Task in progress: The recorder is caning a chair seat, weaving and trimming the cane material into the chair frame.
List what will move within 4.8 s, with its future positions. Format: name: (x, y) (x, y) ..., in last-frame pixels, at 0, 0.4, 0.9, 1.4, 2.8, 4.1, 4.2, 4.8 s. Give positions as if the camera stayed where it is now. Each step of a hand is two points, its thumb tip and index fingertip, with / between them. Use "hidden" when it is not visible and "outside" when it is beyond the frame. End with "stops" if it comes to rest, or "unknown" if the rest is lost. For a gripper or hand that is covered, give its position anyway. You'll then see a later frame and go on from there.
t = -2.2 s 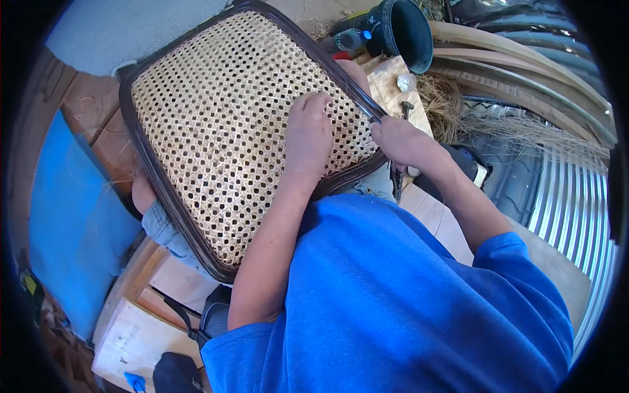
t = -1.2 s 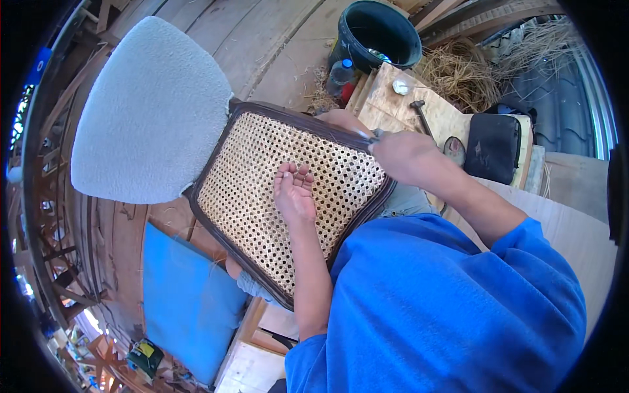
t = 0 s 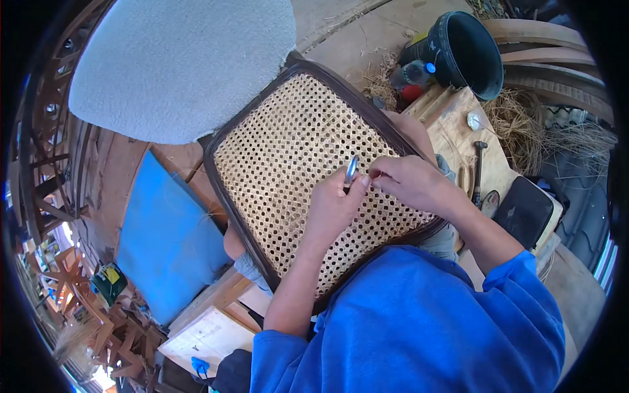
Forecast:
wooden chair with woven cane panel and grey cushion: (303, 172) (319, 175) (318, 181) (322, 181) stops
small knife with dark handle: (350, 175) (266, 129) (227, 119) (223, 118) (286, 147) (241, 164) (256, 167) (321, 123)
thin cane strand: (371, 178) (330, 130) (303, 128) (312, 123) (333, 146) (346, 136) (378, 126) (362, 92)
left hand: (368, 178)/(360, 184) (281, 131)/(279, 141) (233, 125)/(223, 132) (228, 123)/(221, 131) (310, 135)/(310, 142) (243, 138)/(249, 148) (262, 143)/(268, 152) (326, 130)/(325, 149)
right hand: (376, 180)/(379, 180) (391, 132)/(393, 134) (376, 117)/(381, 118) (381, 118)/(381, 126) (356, 148)/(349, 147) (429, 138)/(412, 136) (451, 126)/(431, 122) (406, 53)/(404, 60)

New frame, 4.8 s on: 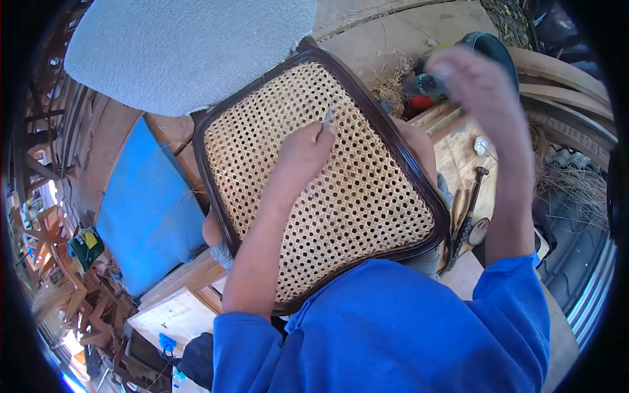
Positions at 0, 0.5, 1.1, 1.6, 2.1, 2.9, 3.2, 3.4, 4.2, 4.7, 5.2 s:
wooden chair with woven cane panel and grey cushion: (314, 182) (314, 182) (314, 182) (314, 182) (328, 194) (324, 184) (324, 179) (322, 185) (318, 183) stops
small knife with dark handle: (326, 120) (343, 127) (356, 124) (356, 125) hidden hidden hidden hidden hidden (346, 121) (285, 101)
thin cane strand: (378, 96) (371, 118) (371, 118) (373, 120) (368, 120) (457, 97) (378, 121) (320, 98) (363, 118) (435, 101) (419, 91)
left hand: (331, 128)/(326, 148) (331, 134)/(325, 141) (345, 131)/(331, 139) (348, 130)/(336, 138) (346, 132)/(341, 134) (342, 132)/(329, 134) (336, 120)/(326, 121) (272, 104)/(252, 106) (339, 121)/(329, 124) (341, 121)/(322, 122) (276, 106)/(266, 110)
right hand: (437, 67)/(432, 73) (393, 117)/(396, 116) (384, 117)/(392, 116) (385, 116)/(390, 114) (376, 118)/(380, 115) (373, 116)/(378, 110) (383, 115)/(391, 105) (340, 97)/(346, 80) (375, 109)/(383, 107) (364, 114)/(368, 106) (360, 119)/(359, 108)

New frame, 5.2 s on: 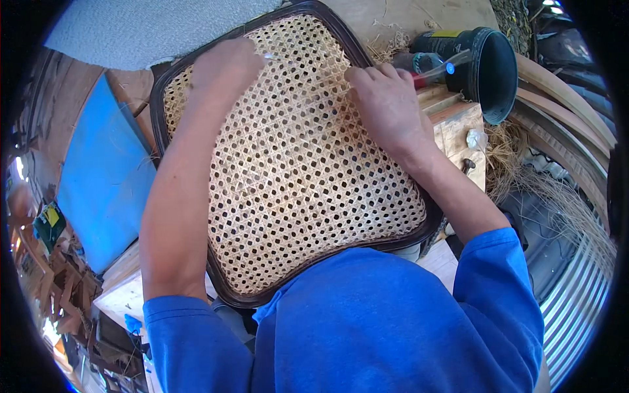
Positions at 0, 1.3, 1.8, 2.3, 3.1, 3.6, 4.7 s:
small knife with dark handle: (266, 57) hidden (277, 62) (297, 64) hidden hidden (307, 76)
thin cane strand: (432, 71) (343, 79) (319, 61) (321, 66) (327, 75) (322, 77) (371, 95)
left hand: (255, 61)/(242, 66) (322, 89)/(310, 85) (256, 67)/(253, 68) (290, 65)/(271, 67) (308, 74)/(299, 73) (296, 75)/(294, 75) (295, 77)/(280, 75)
right hand: (357, 89)/(357, 76) (357, 73)/(362, 69) (349, 81)/(346, 68) (335, 55)/(344, 53) (341, 67)/(349, 64) (336, 70)/(335, 63) (326, 61)/(335, 55)

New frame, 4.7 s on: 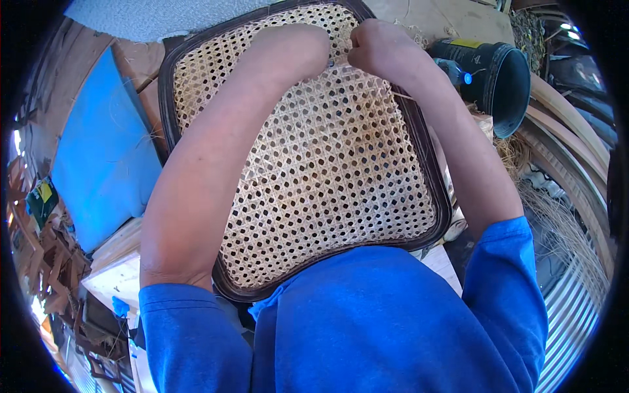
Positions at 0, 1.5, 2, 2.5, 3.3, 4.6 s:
wooden chair with woven cane panel and grey cushion: (303, 147) (303, 140) (308, 142) (304, 134) (303, 132) (307, 125)
small knife with dark handle: (330, 65) (268, 24) (228, 23) (304, 43) (302, 41) (249, 41)
thin cane strand: (395, 93) (399, 92) (403, 94) (407, 95) (407, 95) (304, 43)
left hand: (318, 65)/(301, 60) (263, 27)/(253, 38) (225, 24)/(216, 40) (302, 41)/(295, 33) (313, 62)/(293, 59) (291, 3)/(279, 17)
right hand: (353, 53)/(361, 48) (314, 52)/(318, 46) (280, 23)/(279, 22) (390, 19)/(394, 20) (420, 135)/(429, 119) (435, 126)/(442, 112)

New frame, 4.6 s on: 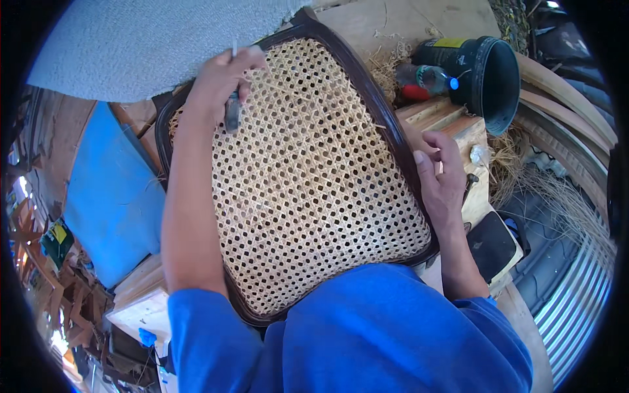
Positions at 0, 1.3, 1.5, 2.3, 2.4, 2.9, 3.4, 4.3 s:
wooden chair with woven cane panel and grey cushion: (300, 172) (298, 179) (297, 180) (290, 182) (292, 183) stops
small knife with dark handle: (233, 96) (396, 145) (395, 144) (400, 139) (399, 143) (397, 150) (397, 151) (394, 147)
thin cane strand: (285, 90) (382, 126) (382, 126) hidden hidden hidden hidden hidden
left hand: (264, 52)/(256, 66) (318, 93)/(284, 101) (318, 95)/(283, 102) (316, 89)/(288, 102) (318, 90)/(290, 104) (316, 87)/(284, 101) (312, 89)/(285, 96) (306, 86)/(283, 98)
right hand: (422, 151)/(428, 136) (409, 158)/(410, 132) (405, 159)/(406, 133) (404, 156)/(421, 151) (402, 160)/(418, 158) (402, 163)/(411, 138) (393, 171)/(412, 153) (395, 168)/(406, 169)

